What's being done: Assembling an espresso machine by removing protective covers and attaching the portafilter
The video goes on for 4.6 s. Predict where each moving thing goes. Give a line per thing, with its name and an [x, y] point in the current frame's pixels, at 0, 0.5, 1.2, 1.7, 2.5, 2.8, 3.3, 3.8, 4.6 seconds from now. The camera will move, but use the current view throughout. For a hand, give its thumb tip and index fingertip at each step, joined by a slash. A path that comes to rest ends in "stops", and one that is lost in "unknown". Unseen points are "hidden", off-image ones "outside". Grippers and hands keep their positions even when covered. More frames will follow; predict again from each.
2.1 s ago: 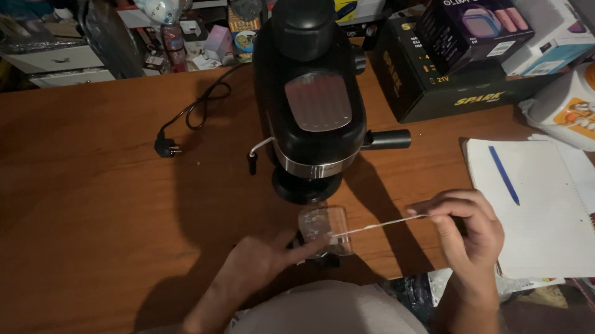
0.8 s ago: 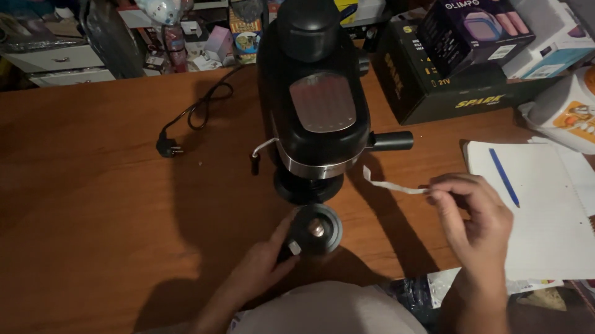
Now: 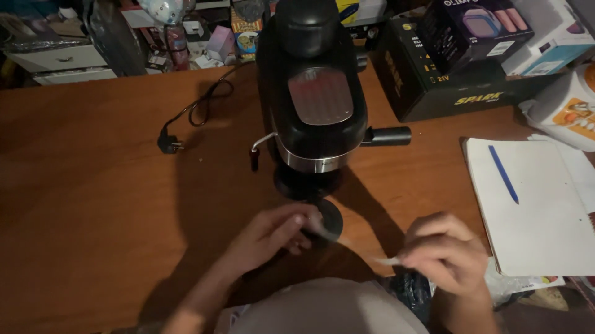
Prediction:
glass carafe with black lid and handle: [320, 221] [320, 221] [320, 221] [320, 221] [320, 221] [320, 221] [323, 223] [321, 231] [306, 228]
white tape strip: [358, 249] [355, 252] [333, 239] [338, 235] [344, 241] [361, 232] [355, 219] [346, 201] [346, 216]
left hand: [300, 218]/[316, 210] [311, 252]/[311, 234] [303, 259]/[302, 244] [311, 262]/[308, 245] [338, 254]/[345, 234] [321, 248]/[309, 196] [324, 249]/[316, 185] [318, 261]/[317, 193] [303, 260]/[319, 193]
right hand: [409, 258]/[404, 253] [399, 253]/[396, 241] [371, 226]/[361, 226] [377, 216]/[365, 216] [349, 252]/[350, 239] [367, 235]/[367, 235] [357, 216]/[359, 214] [349, 236]/[344, 198] [351, 226]/[351, 217]

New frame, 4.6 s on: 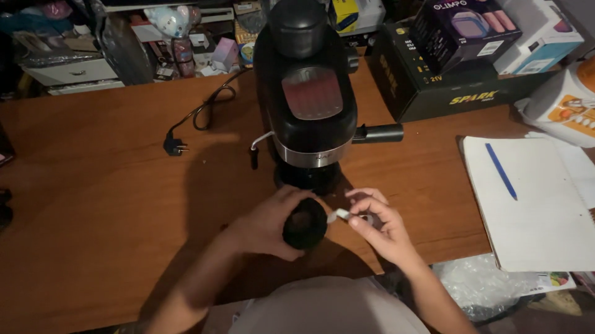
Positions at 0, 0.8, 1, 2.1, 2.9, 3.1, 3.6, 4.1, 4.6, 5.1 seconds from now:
glass carafe with black lid and handle: [304, 225] [311, 216] stops
white tape strip: [343, 214] [324, 241] [319, 245] [320, 236] [315, 238] [315, 238] stops
left hand: [302, 256]/[317, 193] [315, 257]/[303, 215] [315, 254]/[303, 244] [297, 244]/[286, 244] [291, 247]/[278, 247] [292, 244]/[280, 248] [293, 240]/[282, 244] [295, 240]/[281, 239] [295, 232]/[299, 197] [295, 235]/[305, 197]
right hand: [348, 224]/[348, 215] [334, 244]/[340, 240] [327, 245]/[334, 246] [342, 229]/[346, 231] [335, 229]/[340, 231] [335, 228]/[339, 232] [336, 228]/[340, 226] [337, 225]/[340, 223] [336, 228]/[325, 199] [334, 225]/[324, 204]

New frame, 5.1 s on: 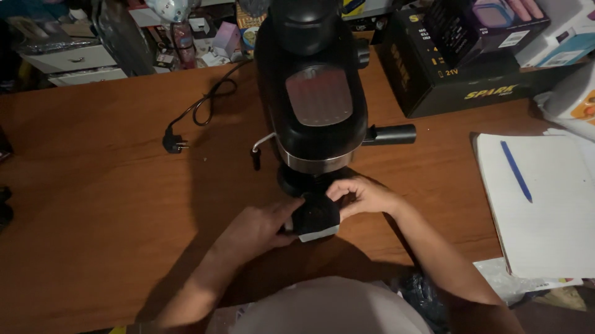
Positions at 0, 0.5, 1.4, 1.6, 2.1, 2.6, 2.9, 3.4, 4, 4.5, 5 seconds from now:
glass carafe with black lid and handle: [316, 216] [314, 215] [317, 215] [322, 221] [320, 239] [314, 236] [314, 235] [318, 240] [319, 243] [318, 261] [314, 252]
white tape strip: [319, 234] [319, 233] [322, 229] [324, 228] [331, 223] [321, 218] [324, 216] [329, 221] [339, 223] [352, 215] [337, 229]
left hand: [295, 235]/[306, 196] [296, 240]/[300, 191] [294, 242]/[298, 194] [297, 256]/[295, 195] [308, 297]/[298, 205] [316, 272]/[304, 208] [317, 275]/[305, 210] [317, 275]/[306, 214] [318, 278]/[310, 222] [309, 299]/[322, 236] [312, 290]/[315, 225]
right hand: [336, 224]/[326, 201] [357, 217]/[353, 198] [311, 248]/[334, 190] [315, 251]/[332, 201] [340, 247]/[342, 248] [324, 253]/[334, 226] [326, 244]/[325, 236] [342, 236]/[347, 233] [358, 231]/[354, 227] [372, 205]/[369, 198] [360, 245]/[360, 237]

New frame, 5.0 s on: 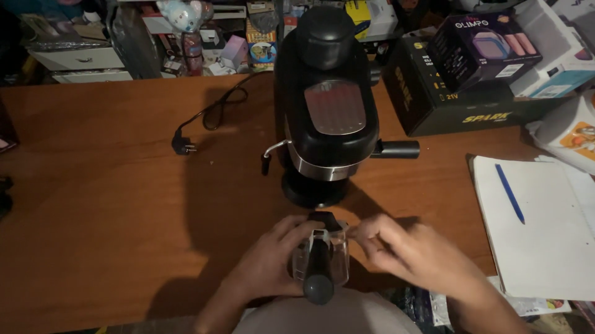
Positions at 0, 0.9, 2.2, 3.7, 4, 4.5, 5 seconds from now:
glass carafe with black lid and handle: [321, 252] [316, 247] [319, 237] [330, 190] [323, 186] stops
white tape strip: [346, 229] [334, 225] [336, 215] [332, 193] [325, 185] [313, 177] [316, 181]
left hand: [318, 289]/[323, 226] [318, 273]/[307, 227] [319, 257]/[326, 260] [263, 199]/[251, 185] [256, 188]/[243, 176] [255, 184]/[242, 173] [269, 182]/[260, 166]
right hand: [368, 246]/[368, 237] [336, 275]/[335, 266] [350, 261]/[346, 240] [315, 213]/[347, 172] [306, 204]/[339, 169] [318, 201]/[339, 165] [322, 199]/[340, 163]

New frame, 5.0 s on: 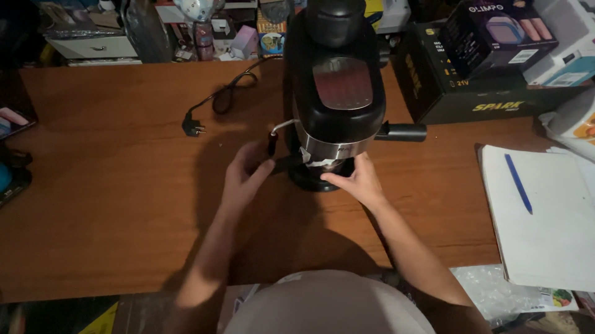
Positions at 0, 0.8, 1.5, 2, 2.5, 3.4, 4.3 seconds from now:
left hand: [274, 160]/[265, 144] [282, 161]/[269, 142] [276, 160]/[270, 149] [286, 172]/[276, 152] [281, 161]/[266, 147] [286, 182]/[244, 158] [317, 186]/[294, 150]
right hand: [327, 181]/[345, 145] [325, 181]/[348, 149] [323, 179]/[345, 143] [327, 181]/[348, 147] [319, 182]/[346, 143] [334, 190]/[362, 140] [329, 187]/[348, 152]

